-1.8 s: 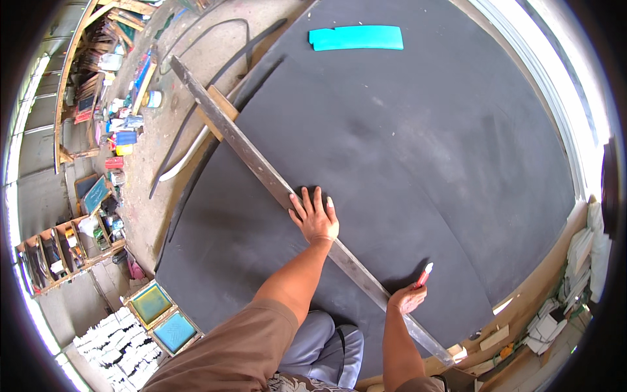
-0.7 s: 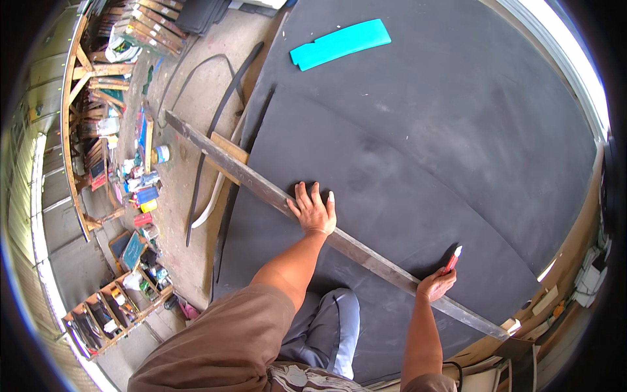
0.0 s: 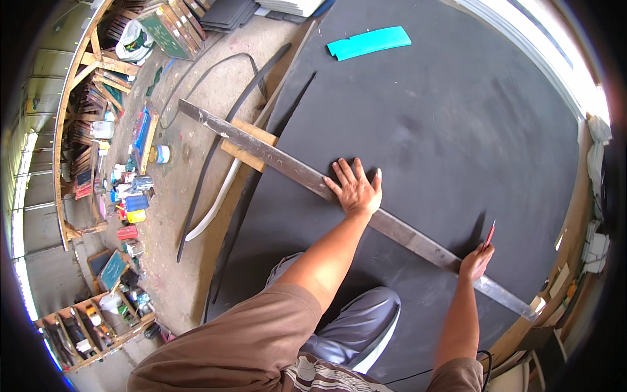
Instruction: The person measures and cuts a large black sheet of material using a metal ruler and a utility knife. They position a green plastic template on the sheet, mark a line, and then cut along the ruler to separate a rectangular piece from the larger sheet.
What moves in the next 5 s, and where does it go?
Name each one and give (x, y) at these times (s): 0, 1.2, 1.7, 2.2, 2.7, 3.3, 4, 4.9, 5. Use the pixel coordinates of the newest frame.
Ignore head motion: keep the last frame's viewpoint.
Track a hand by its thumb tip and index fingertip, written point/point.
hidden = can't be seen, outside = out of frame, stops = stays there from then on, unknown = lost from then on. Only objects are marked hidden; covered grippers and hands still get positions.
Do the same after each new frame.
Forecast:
long metal ruler: (361, 208) (314, 221) stops
red utility knife: (489, 237) (343, 183) (285, 155) (284, 155) (286, 155) (329, 174) (399, 203) (425, 222) (445, 236)
large black foam sheet: (358, 265) (301, 248) (283, 244) (281, 241) (283, 240) (278, 243) (337, 290) (343, 301) (349, 302)
left hand: (378, 171)/(352, 159) (266, 146)/(278, 154) (269, 152)/(279, 157) (269, 153)/(278, 159) (270, 153)/(279, 156) (266, 151)/(275, 159) (326, 185)/(303, 163) (346, 199)/(335, 174) (372, 217)/(363, 188)
right hand: (484, 244)/(489, 243) (349, 199)/(351, 185) (299, 164)/(295, 151) (299, 166)/(292, 151) (310, 170)/(297, 154) (353, 192)/(340, 172) (408, 218)/(409, 201) (430, 239)/(435, 226) (447, 254)/(453, 241)

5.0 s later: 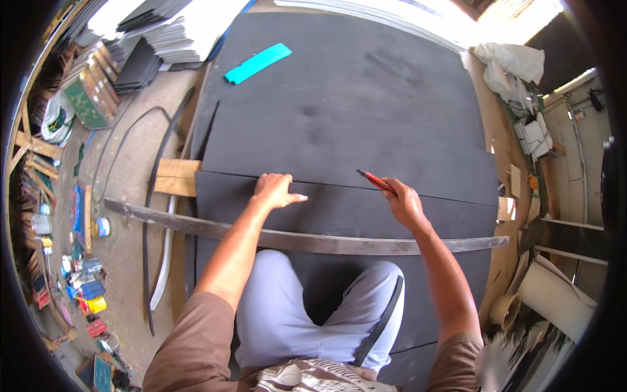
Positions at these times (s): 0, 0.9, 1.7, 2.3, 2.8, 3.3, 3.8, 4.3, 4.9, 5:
red utility knife: (375, 180) (425, 194) (431, 176) (404, 200) (402, 205) (435, 185) (454, 205) (460, 218) (444, 218) (444, 217)
large black foam sheet: (323, 274) (383, 268) (362, 277) (362, 275) (367, 276) (414, 273) (412, 275) (430, 276) stops
left hand: (305, 200)/(287, 183) (357, 225)/(339, 214) (362, 210)/(340, 198) (373, 216)/(356, 208) (376, 221)/(360, 215) (382, 216)/(361, 209) (411, 213)/(395, 205) (424, 224)/(412, 221) stops
right hand: (385, 193)/(384, 181) (432, 202)/(434, 194) (435, 185)/(437, 178) (417, 204)/(412, 195) (416, 206)/(412, 200) (440, 193)/(442, 191) (461, 212)/(461, 208) (470, 222)/(469, 214) (459, 221)/(453, 212) (458, 221)/(453, 212)

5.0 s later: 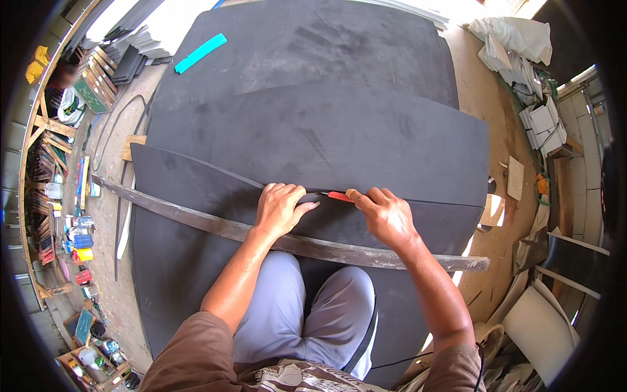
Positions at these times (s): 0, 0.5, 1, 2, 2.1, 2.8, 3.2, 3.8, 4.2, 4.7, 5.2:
red utility knife: (339, 196) (339, 197) (368, 198) (378, 190) (378, 190) (372, 190) (386, 194) (420, 201) (435, 201) (407, 206) (406, 210)
left hand: (314, 205)/(301, 198) (316, 205)/(302, 198) (315, 206)/(300, 200) (346, 199)/(333, 190) (346, 199)/(333, 190) (345, 202)/(333, 190) (347, 206)/(334, 190) (347, 211)/(333, 193) (378, 202)/(357, 193) (376, 212)/(362, 208) (374, 216)/(362, 211)
right hand: (369, 206)/(353, 191) (371, 208)/(353, 191) (399, 212)/(383, 195) (397, 197)/(392, 187) (397, 196)/(392, 187) (398, 197)/(385, 186) (413, 202)/(400, 191) (440, 208)/(432, 198) (447, 213)/(445, 200) (426, 214)/(421, 204) (432, 220)/(419, 207)

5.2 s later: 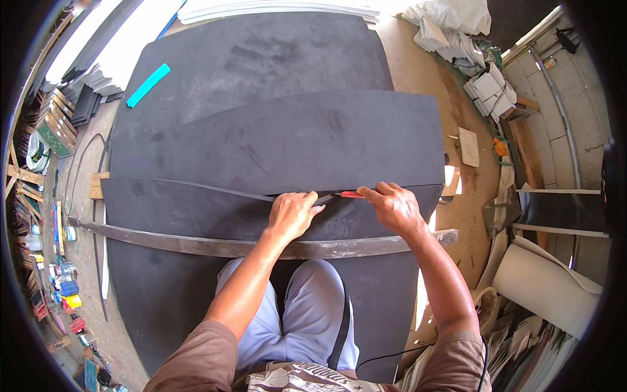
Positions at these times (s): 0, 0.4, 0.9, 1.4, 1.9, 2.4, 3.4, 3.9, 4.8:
red utility knife: (351, 195) (367, 195) (394, 198) (450, 219) (466, 180) (477, 200) (369, 259) (370, 256) (372, 261)
large black foam sheet: (281, 274) (284, 274) (283, 275) (290, 269) (292, 294) (291, 302) (296, 296) stops
wide black foam strip: (286, 143) (286, 143) (286, 143) (286, 143) (323, 156) (329, 184) (314, 184) stops
left hand: (322, 207)/(309, 204) (324, 208)/(310, 206) (324, 211)/(309, 208) (326, 201)/(312, 192) (308, 232)/(289, 222) (334, 255)/(313, 233) (330, 247)/(321, 232) (331, 250)/(320, 234) (334, 255)/(320, 237)
right hand: (379, 199)/(362, 189) (395, 201)/(379, 190) (416, 206)/(406, 193) (449, 230)/(453, 234) (458, 181)/(455, 190) (468, 213)/(471, 211) (392, 265)/(386, 257) (394, 265)/(383, 254) (396, 270)/(386, 260)

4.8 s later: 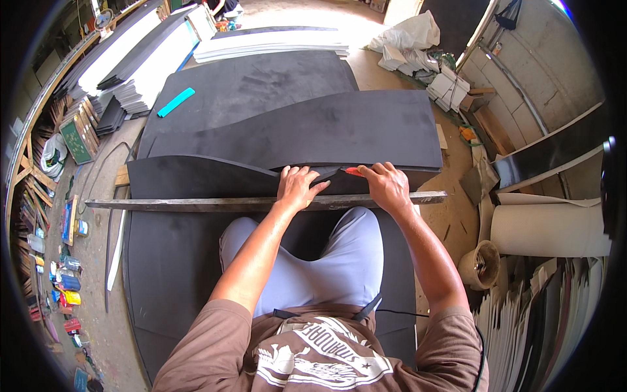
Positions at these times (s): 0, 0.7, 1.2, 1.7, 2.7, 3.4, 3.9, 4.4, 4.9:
red utility knife: (353, 171) (366, 169) (367, 171) (372, 172) (372, 171) (400, 172) (423, 174) (446, 178) (449, 150)
left hand: (327, 183)/(316, 176) (333, 190)/(317, 176) (333, 192)/(318, 176) (334, 193)/(318, 176) (333, 194)/(317, 177) (334, 194)/(317, 177) (332, 193)/(315, 176) stops
right hand: (373, 177)/(363, 169) (385, 177)/(375, 165) (387, 178)/(377, 168) (390, 180)/(381, 169) (391, 178)/(382, 167) (418, 183)/(410, 170) (438, 184)/(431, 174) (458, 189)/(454, 179) (435, 153)/(438, 158)

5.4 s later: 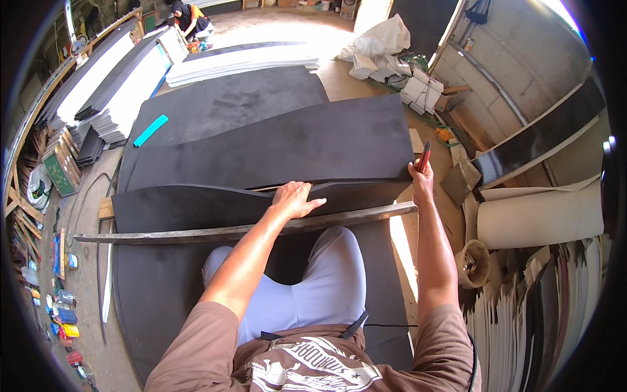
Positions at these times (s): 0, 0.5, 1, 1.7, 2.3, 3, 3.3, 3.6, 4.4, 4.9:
red utility knife: (424, 158) (365, 185) (346, 188) (343, 191) (348, 191) (359, 191) (356, 189) (369, 189) (354, 193) (356, 192)
left hand: (326, 200)/(306, 189) (329, 193)/(312, 187) (323, 197)/(311, 191) (322, 200)/(313, 195) (322, 203)/(314, 191) (323, 204)/(315, 185) (324, 204)/(313, 192) (325, 204)/(312, 192) (344, 212)/(330, 185) (345, 213)/(330, 185)
right hand: (408, 163)/(415, 164) (371, 193)/(375, 184) (365, 198)/(356, 186) (360, 204)/(355, 190) (367, 202)/(360, 188) (380, 202)/(369, 188) (376, 200)/(365, 186) (389, 201)/(380, 187) (364, 202)/(364, 190) (365, 201)/(365, 188)

